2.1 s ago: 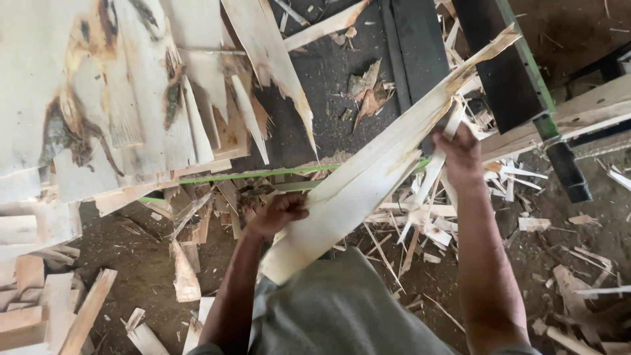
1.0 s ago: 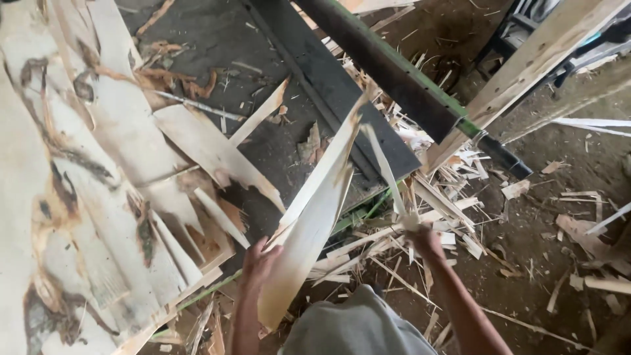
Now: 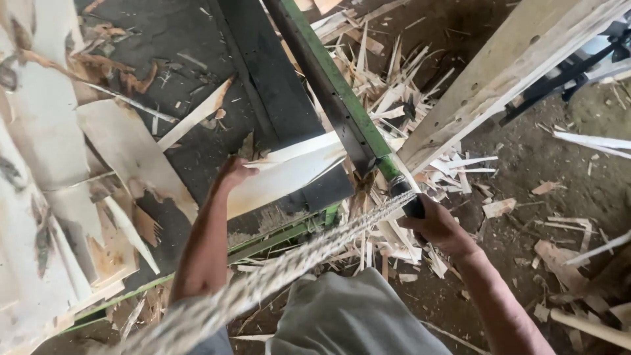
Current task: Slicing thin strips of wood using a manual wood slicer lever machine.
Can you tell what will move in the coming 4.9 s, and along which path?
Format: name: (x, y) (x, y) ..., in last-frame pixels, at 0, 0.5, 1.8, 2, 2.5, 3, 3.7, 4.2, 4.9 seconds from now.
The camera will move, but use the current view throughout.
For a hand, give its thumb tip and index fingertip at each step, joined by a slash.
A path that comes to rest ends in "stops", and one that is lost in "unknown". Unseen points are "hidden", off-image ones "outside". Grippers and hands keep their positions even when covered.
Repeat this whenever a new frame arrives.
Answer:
green slicer lever blade with black handle: (330, 84) (326, 77) (321, 84) (320, 84) (324, 98) (339, 93) (335, 88) (337, 98) (337, 98)
long pointed pale veneer piece: (291, 170) (294, 165) (315, 143) (312, 140) (313, 137) (303, 135) (286, 137) (307, 183) (307, 177)
left hand: (257, 173)/(249, 169) (262, 169)/(255, 168) (317, 163)/(305, 160) (315, 160)/(302, 157) (317, 157)/(311, 157) (311, 167)/(305, 165) (296, 168)/(289, 164) (310, 221)/(297, 218) (312, 201)/(302, 198)
right hand: (401, 223)/(408, 210) (403, 228)/(406, 214) (400, 227)/(400, 208) (405, 222)/(404, 201) (395, 235)/(401, 213) (402, 232)/(408, 217) (402, 224)/(402, 204) (350, 214)/(348, 216) (349, 230)/(348, 226)

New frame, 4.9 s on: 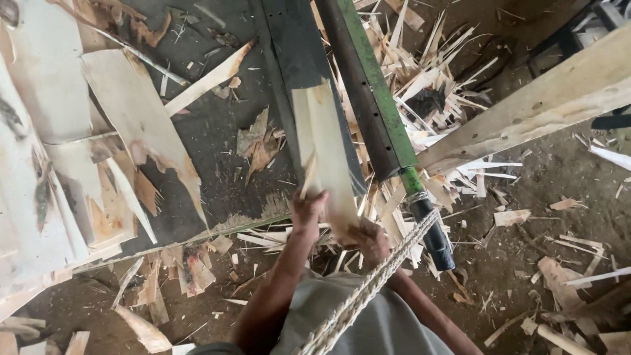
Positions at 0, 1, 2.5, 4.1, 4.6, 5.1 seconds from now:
green slicer lever blade with black handle: (369, 84) (369, 84) (366, 78) (303, 53) (303, 53) (306, 59)
long pointed pale veneer piece: (323, 163) (337, 194) (340, 117) hidden hidden hidden
short veneer piece with jagged spiked end: (136, 113) (136, 113) (136, 113) (136, 113) (136, 113) (146, 102)
left hand: (326, 190)/(315, 184) (327, 225)/(323, 213) (345, 137)/(333, 133) (173, 210)/(150, 204) (159, 227)/(156, 222) (207, 168)/(196, 162)
right hand: (360, 224)/(359, 219) (364, 204)/(361, 200) (423, 226)/(421, 198) unknown

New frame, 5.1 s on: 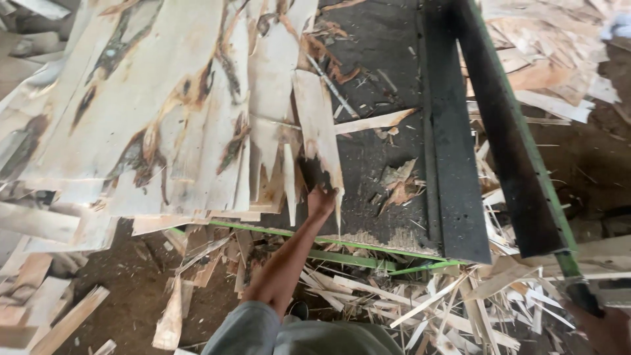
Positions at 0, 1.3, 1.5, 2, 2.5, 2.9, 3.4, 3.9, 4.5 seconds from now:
green slicer lever blade with black handle: (511, 133) (565, 153) (583, 156) (557, 156) (534, 160) (526, 151) (559, 149) (575, 153) (540, 152)
short veneer piece with jagged spiked end: (317, 123) (436, 193) (437, 189) (451, 184) (451, 178) (441, 181) (434, 186) (449, 181) (442, 173)
left hand: (334, 189)/(323, 182) (405, 271)/(413, 265) (391, 265)/(393, 259) (431, 250)/(424, 256) (430, 245)/(425, 249) (418, 249)/(413, 252) (451, 218)/(434, 208) (427, 204)/(424, 186) (428, 198)/(427, 182)
right hand: (573, 300)/(591, 319) (585, 302)/(544, 286) (589, 307)/(562, 289) (539, 304)/(540, 282) (514, 314)/(517, 291) (515, 305)/(510, 294) (538, 306)/(541, 290) (560, 300)/(554, 283) (529, 304)/(534, 277)

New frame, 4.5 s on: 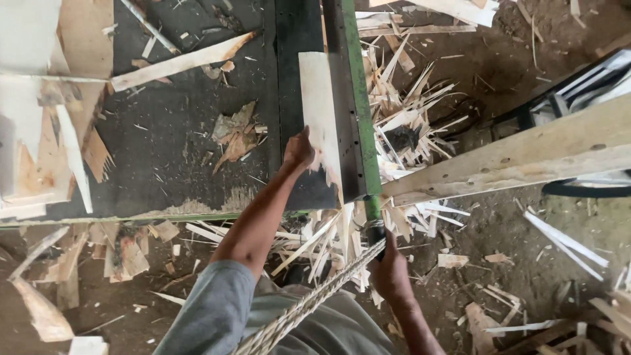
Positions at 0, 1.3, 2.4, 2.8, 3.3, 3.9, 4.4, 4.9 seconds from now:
green slicer lever blade with black handle: (355, 99) (349, 102) (346, 117) (343, 113) (341, 32) outside outside outside
short veneer piece with jagged spiked end: (319, 113) (302, 96) (273, 152) (230, 155) (201, 212) outside hidden hidden
left hand: (306, 144)/(305, 124) (301, 138)/(305, 132) (304, 155)/(303, 157) (267, 153)/(269, 157) (223, 239)/(221, 233) outside outside outside
right hand: (373, 253)/(382, 227) (364, 258)/(371, 238) (358, 253)/(371, 230) (351, 249)/(360, 236) (378, 235)/(376, 228) (236, 257)/(240, 252) (187, 224)/(192, 214) (116, 183)/(124, 158)

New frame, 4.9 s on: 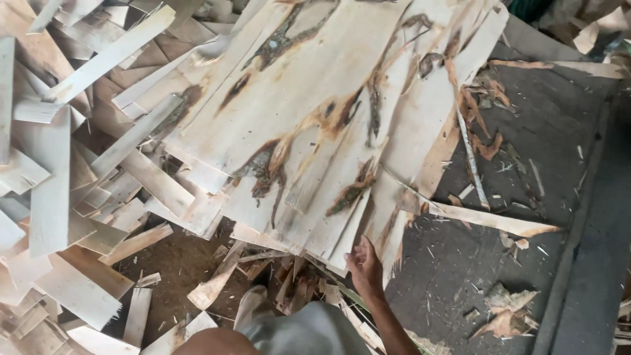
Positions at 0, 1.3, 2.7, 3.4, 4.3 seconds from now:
large veneer sheet with bark-edged hole: (301, 84) (301, 84) (311, 64) (319, 33) (443, 139)
left hand: (315, 333)/(337, 273) (205, 146)/(207, 150) (178, 128)/(183, 129) (236, 176)/(250, 179) (298, 220)/(298, 232)
right hand: (347, 256)/(360, 238) (266, 198)/(280, 191) (335, 159)/(345, 161) (344, 101)/(354, 92) (495, 255)/(510, 254)

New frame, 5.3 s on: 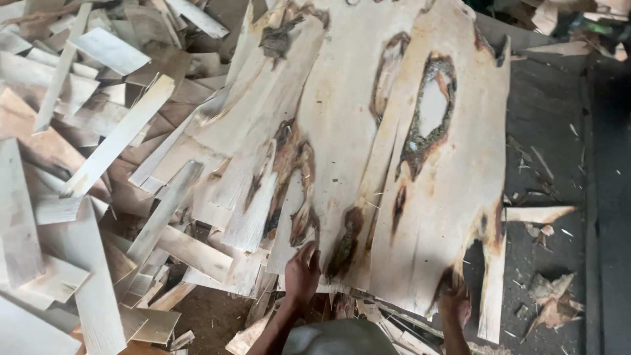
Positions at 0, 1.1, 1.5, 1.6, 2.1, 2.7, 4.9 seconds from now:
large veneer sheet with bark-edged hole: (449, 163) (433, 186) (439, 189) (446, 192) (448, 222) (451, 226) (566, 291)
left hand: (318, 252)/(317, 241) (350, 290)/(340, 258) (346, 267)/(339, 248) (346, 268)/(345, 257) (321, 306)/(325, 289) outside/(346, 353) unknown
right hand: (449, 286)/(462, 281) (450, 314)/(464, 312) (458, 298)/(458, 298) (469, 298)/(469, 297) outside outside outside

